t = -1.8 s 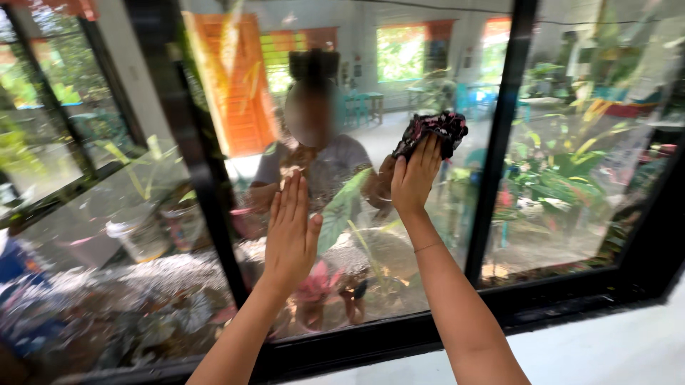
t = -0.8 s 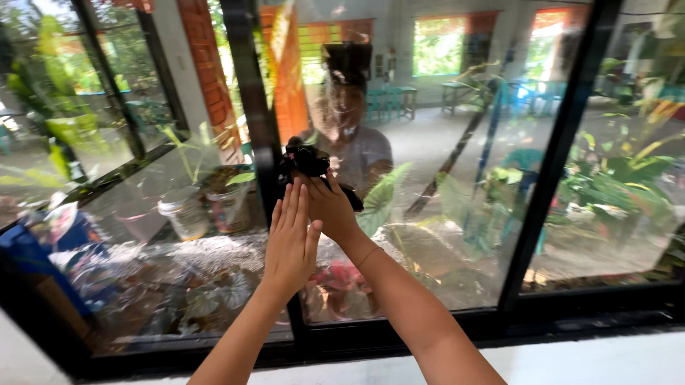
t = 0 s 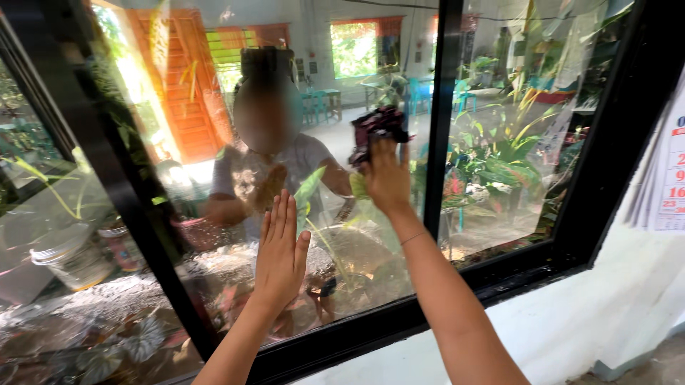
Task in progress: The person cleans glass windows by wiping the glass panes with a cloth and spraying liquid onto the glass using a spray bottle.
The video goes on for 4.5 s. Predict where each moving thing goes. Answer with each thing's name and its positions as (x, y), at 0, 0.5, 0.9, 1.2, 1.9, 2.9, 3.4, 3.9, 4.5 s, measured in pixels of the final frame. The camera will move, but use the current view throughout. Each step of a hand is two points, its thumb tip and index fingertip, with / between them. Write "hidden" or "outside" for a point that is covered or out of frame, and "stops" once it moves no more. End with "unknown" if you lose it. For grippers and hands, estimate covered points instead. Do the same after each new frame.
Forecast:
black and pink floral cloth: (379, 132) (418, 157) (421, 173) (368, 170) (238, 209) (425, 186) (423, 236) (427, 193) (374, 211)
left hand: (305, 231)/(290, 197) (325, 239)/(309, 205) (282, 256)/(264, 221) (246, 264)/(228, 229) (210, 276)/(190, 239) (347, 269)/(330, 237) (370, 271)/(351, 240) (312, 292)/(295, 261) (275, 316)/(258, 279)
right hand: (364, 163)/(375, 139) (402, 180)/(414, 160) (414, 183)/(418, 171) (358, 187)/(362, 176) (225, 231)/(223, 213) (423, 196)/(428, 181) (430, 227)/(433, 216) (435, 184)/(444, 174) (367, 222)/(373, 209)

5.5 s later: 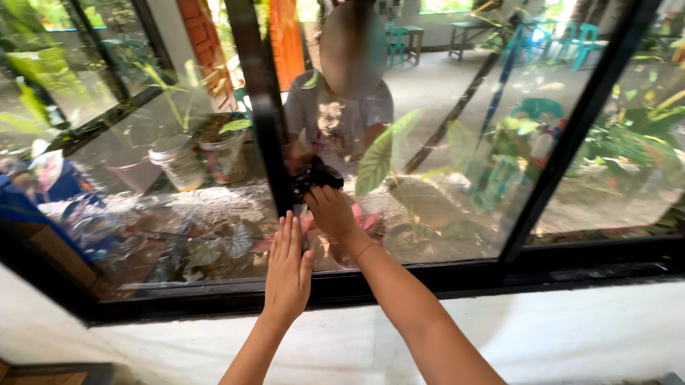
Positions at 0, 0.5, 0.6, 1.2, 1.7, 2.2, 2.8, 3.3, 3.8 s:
black and pink floral cloth: (316, 179) (413, 176) (435, 179) (486, 199) (331, 176) (317, 208) (437, 217) (502, 218) (491, 236)
left hand: (309, 250)/(294, 217) (347, 250)/(333, 217) (350, 252)/(336, 220) (337, 262)/(320, 230) (282, 268)/(266, 236) (295, 273)/(281, 240) (377, 272)/(365, 241) (417, 275)/(403, 244) (385, 290)/(371, 259)
right hand: (311, 205)/(307, 193) (409, 191)/(415, 187) (431, 188)/(436, 182) (489, 197)/(504, 191) (319, 185)/(326, 174) (309, 226)/(308, 216) (439, 231)/(440, 224) (499, 220)/(504, 203) (490, 234)/(498, 232)

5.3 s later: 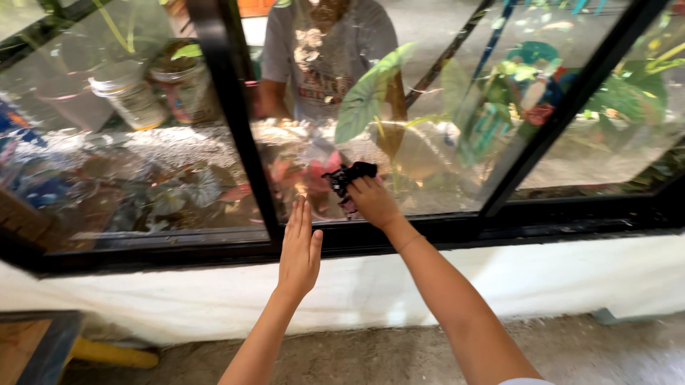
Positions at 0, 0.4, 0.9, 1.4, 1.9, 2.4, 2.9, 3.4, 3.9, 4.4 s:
black and pink floral cloth: (349, 181) (436, 179) (483, 186) (413, 191) (300, 187) (315, 203) (387, 197) (474, 183) (434, 203) (325, 198)
left hand: (319, 230)/(306, 201) (347, 231)/(334, 202) (356, 239)/(343, 212) (327, 245)/(313, 217) (265, 259)/(252, 231) (295, 257)/(283, 230) (332, 250)/(321, 223) (350, 250)/(338, 224) (341, 255)/(331, 230) (275, 263)/(264, 238)
right hand: (356, 197)/(349, 186) (437, 189)/(436, 183) (478, 189)/(492, 175) (410, 192)/(421, 187) (287, 200)/(295, 189) (322, 226)/(315, 212) (395, 219)/(389, 209) (467, 200)/(466, 190) (434, 203)/(445, 202) (317, 200)/(332, 193)

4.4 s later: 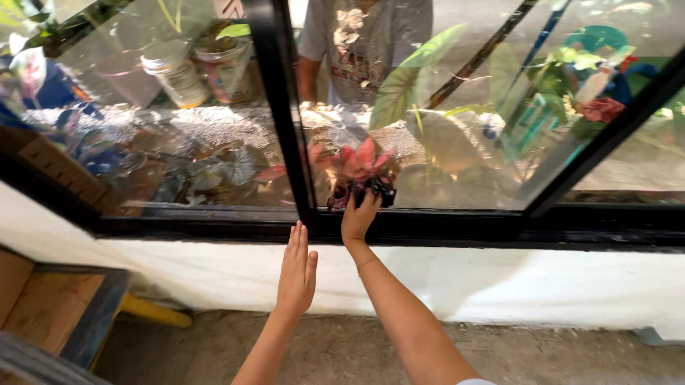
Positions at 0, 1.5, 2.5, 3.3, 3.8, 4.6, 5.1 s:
black and pink floral cloth: (362, 192) (502, 211) (363, 225) (398, 232) (501, 238) (525, 202) outside
right hand: (354, 194)/(370, 187) (492, 222)/(505, 212) (356, 231)/(362, 221) (393, 252)/(393, 248) (496, 257)/(497, 251) (517, 213)/(525, 203) (658, 24)/outside

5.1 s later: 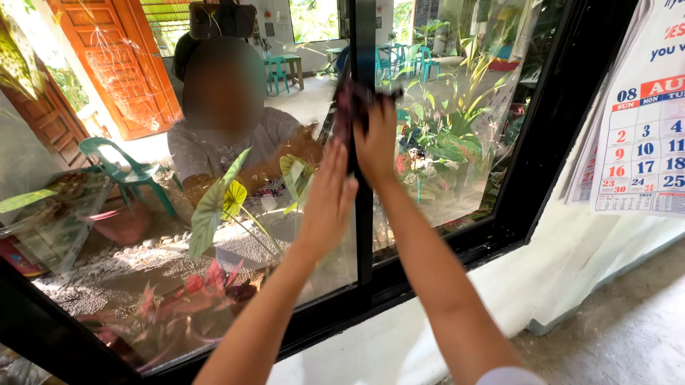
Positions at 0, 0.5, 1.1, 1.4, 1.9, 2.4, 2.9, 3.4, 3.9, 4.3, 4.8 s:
black and pink floral cloth: (358, 105) (323, 59) (347, 288) (364, 306) (500, 374) outside outside outside outside outside outside
left hand: (354, 180)/(342, 145) (325, 147)/(314, 112) (332, 269)/(326, 243) (347, 305)/(342, 281) (474, 361)/(472, 335) outside outside outside outside outside outside
right hand: (358, 119)/(368, 101) (338, 25)/(349, 16) (358, 286)/(359, 275) (366, 308)/(368, 291) (533, 379)/(512, 351) outside outside outside outside outside outside

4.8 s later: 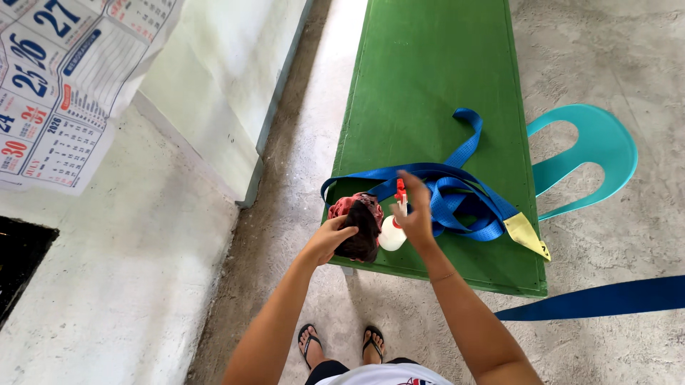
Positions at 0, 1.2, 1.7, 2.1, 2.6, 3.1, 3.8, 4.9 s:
black and pink floral cloth: (360, 230) (17, 384) outside hidden hidden hidden outside outside
white spray bottle with red nozzle: (396, 221) (51, 342) outside hidden hidden hidden outside outside
left hand: (356, 229)/(361, 221) outside outside unknown
right hand: (392, 208)/(402, 173) (42, 350)/outside unknown

